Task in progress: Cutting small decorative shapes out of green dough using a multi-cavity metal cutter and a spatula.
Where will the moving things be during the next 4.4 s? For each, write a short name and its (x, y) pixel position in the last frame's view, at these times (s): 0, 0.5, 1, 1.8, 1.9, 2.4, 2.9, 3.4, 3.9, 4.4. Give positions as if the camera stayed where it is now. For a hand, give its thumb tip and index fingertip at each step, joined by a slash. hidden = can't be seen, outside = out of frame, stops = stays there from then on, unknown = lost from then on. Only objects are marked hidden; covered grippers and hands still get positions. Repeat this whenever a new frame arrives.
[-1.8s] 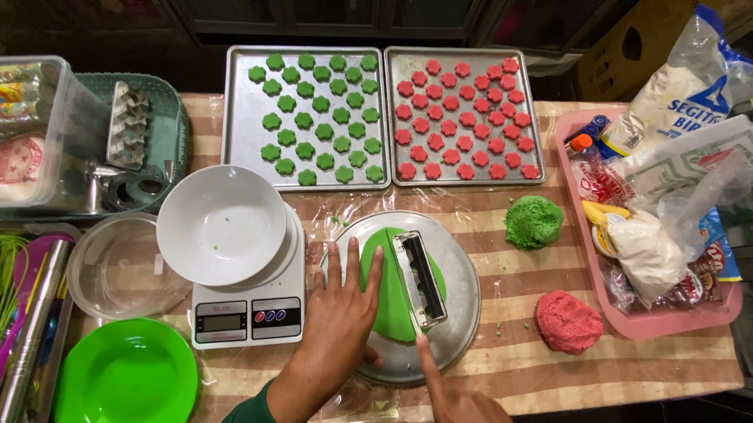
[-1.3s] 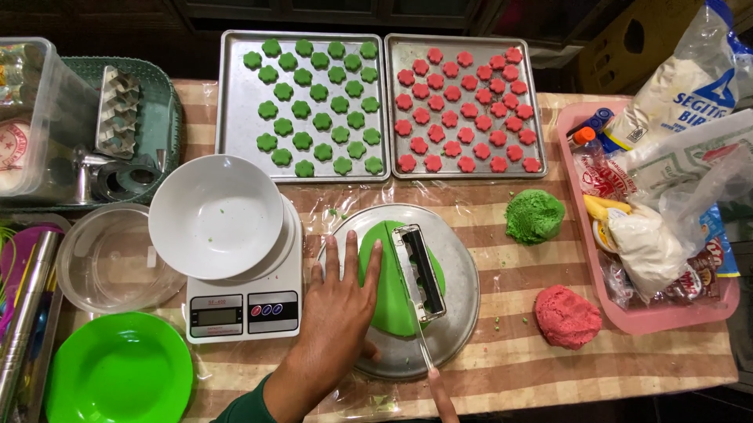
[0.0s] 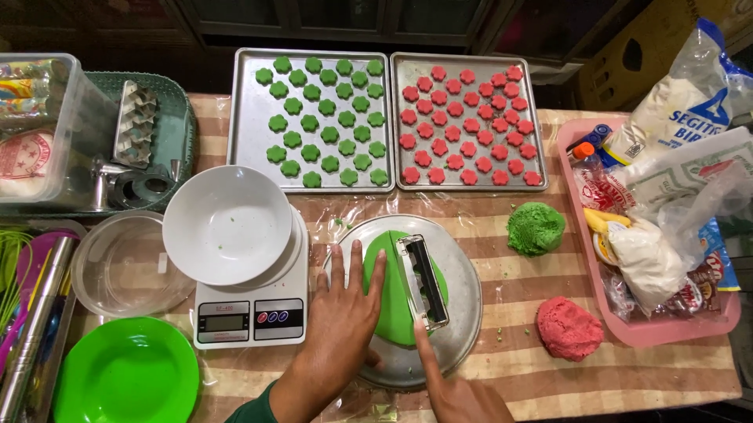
white plastic spatula: (415, 313) (416, 317) (417, 322) (402, 273) (403, 274) (412, 277) (595, 288) (578, 287) (584, 295) (584, 295)

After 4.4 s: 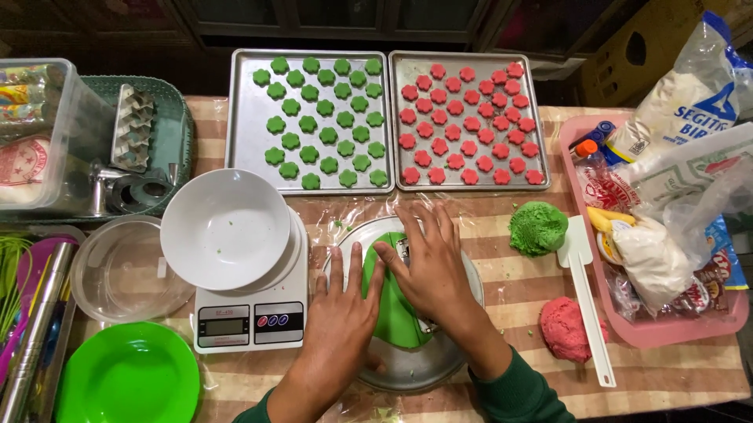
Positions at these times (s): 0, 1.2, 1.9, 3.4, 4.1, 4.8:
left hand: (377, 364)/(380, 260) (361, 317)/(353, 276) (371, 373)/(362, 263) (427, 324)/(414, 284) (444, 339)/(439, 279) (439, 338)/(438, 280)
right hand: (379, 245)/(398, 209) (460, 263)/(460, 242) (405, 237)/(413, 212) (458, 267)/(458, 249) (445, 278)/(437, 259) (453, 282)/(448, 274)

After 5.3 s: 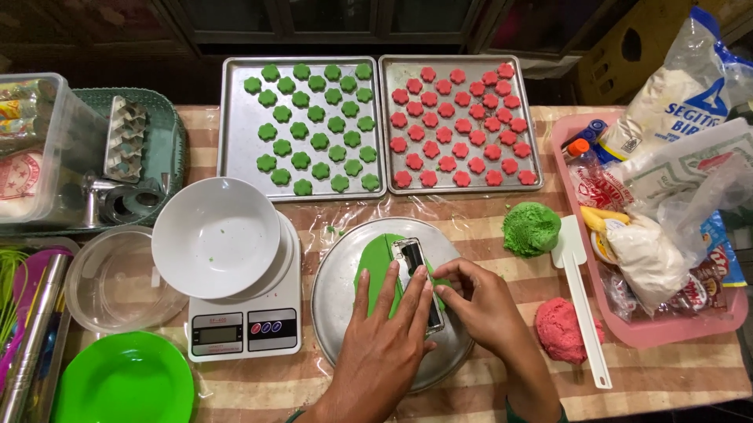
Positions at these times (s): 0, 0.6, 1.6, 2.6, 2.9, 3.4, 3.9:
strip of green dough trimmings: (440, 283) (444, 276) (437, 230) (405, 238) (408, 237) (406, 236) (399, 245)
left hand: (430, 344)/(432, 284) (433, 344)/(430, 283) (431, 345)/(429, 284) (384, 243)/(391, 238) (392, 241)/(383, 240) (391, 242)/(387, 236) (383, 265)/(383, 263)
right hand: (438, 287)/(434, 279) (444, 279)/(440, 258) (437, 232)/(440, 226) (406, 240)/(402, 231) (409, 239)/(406, 229) (408, 236)/(408, 231) (411, 243)/(404, 233)

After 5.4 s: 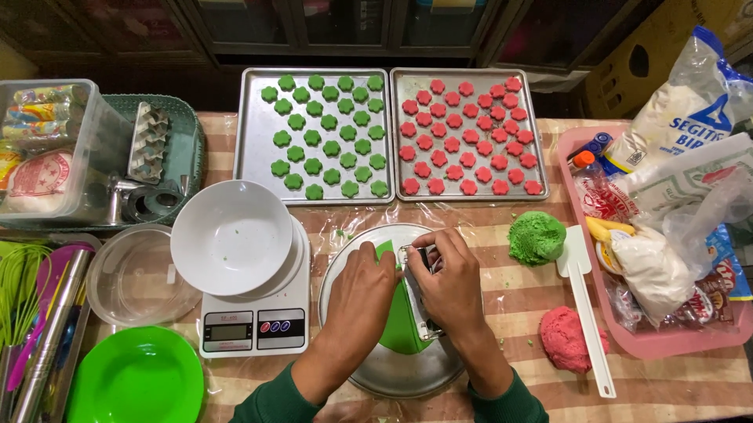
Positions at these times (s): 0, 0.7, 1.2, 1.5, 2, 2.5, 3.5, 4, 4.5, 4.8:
left hand: (398, 271)/(384, 270) (386, 286)/(383, 288) (380, 280)/(384, 285) (389, 280)/(388, 281) (391, 291)/(389, 274) (391, 285)/(389, 282) (397, 287)/(391, 278) (393, 282)/(389, 285) (395, 286)/(392, 280) (398, 292)/(393, 283)

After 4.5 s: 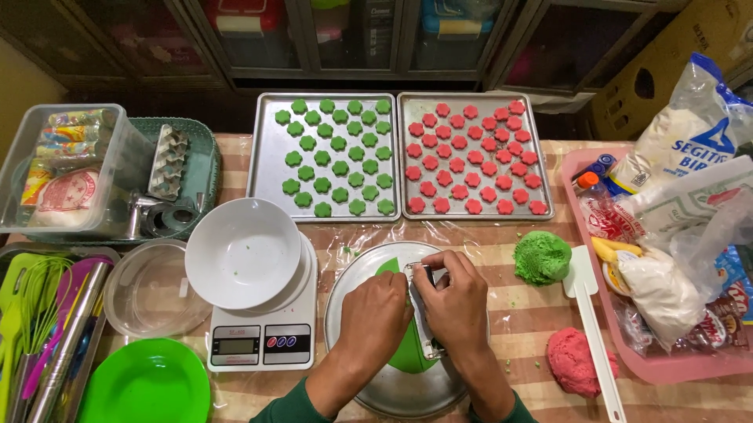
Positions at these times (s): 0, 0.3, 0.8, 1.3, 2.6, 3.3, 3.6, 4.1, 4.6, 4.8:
left hand: (400, 303)/(397, 297) (403, 309)/(398, 299) (400, 307)/(399, 293) (397, 305)/(406, 287) (395, 298)/(397, 298) (400, 311)/(402, 292) (406, 310)/(407, 286) (406, 315)/(403, 299) (395, 340)/(393, 339) (397, 341)/(395, 330)

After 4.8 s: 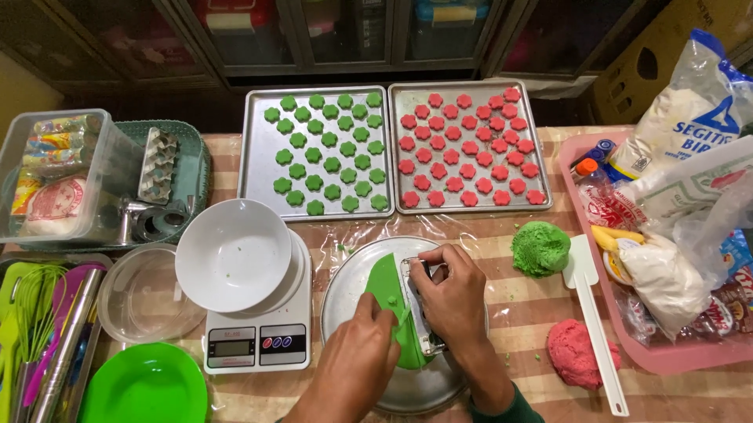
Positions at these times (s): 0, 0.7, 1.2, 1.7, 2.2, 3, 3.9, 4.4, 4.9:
strip of green dough trimmings: (402, 320) (407, 323) (410, 333) (415, 344) (415, 347) (416, 347) (420, 351) (416, 348) hidden
left hand: (392, 339)/(390, 328) (406, 319)/(397, 309) (402, 329)/(392, 339) (411, 378)/(408, 374) (419, 366)/(400, 344) (392, 331)/(398, 338) (393, 350)/(404, 348) (416, 365)/(397, 361) (387, 339)/(432, 293)
right hand: (416, 261)/(422, 267) (417, 262)/(422, 266) (416, 261)/(423, 266) (414, 260)/(422, 265) (415, 260)/(422, 266) (416, 261)/(422, 266) (414, 261)/(422, 265) (414, 260)/(421, 266) (427, 372)/(455, 319)

